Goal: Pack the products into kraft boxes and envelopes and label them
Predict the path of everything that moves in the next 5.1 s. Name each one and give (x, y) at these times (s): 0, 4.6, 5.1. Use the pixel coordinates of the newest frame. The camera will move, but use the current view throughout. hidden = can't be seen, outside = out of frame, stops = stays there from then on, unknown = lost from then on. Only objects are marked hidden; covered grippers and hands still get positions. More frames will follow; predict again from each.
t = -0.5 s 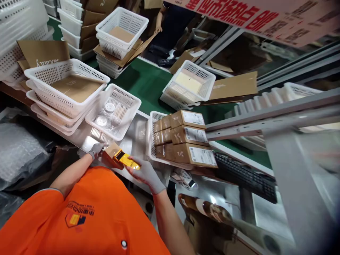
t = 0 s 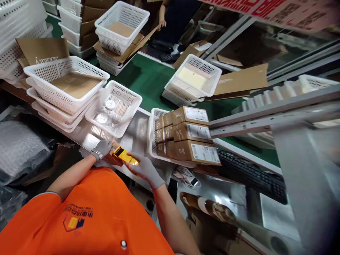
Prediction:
yellow tape dispenser: (126, 157) hidden (145, 160)
small kraft box: (113, 152) (106, 145) (106, 145)

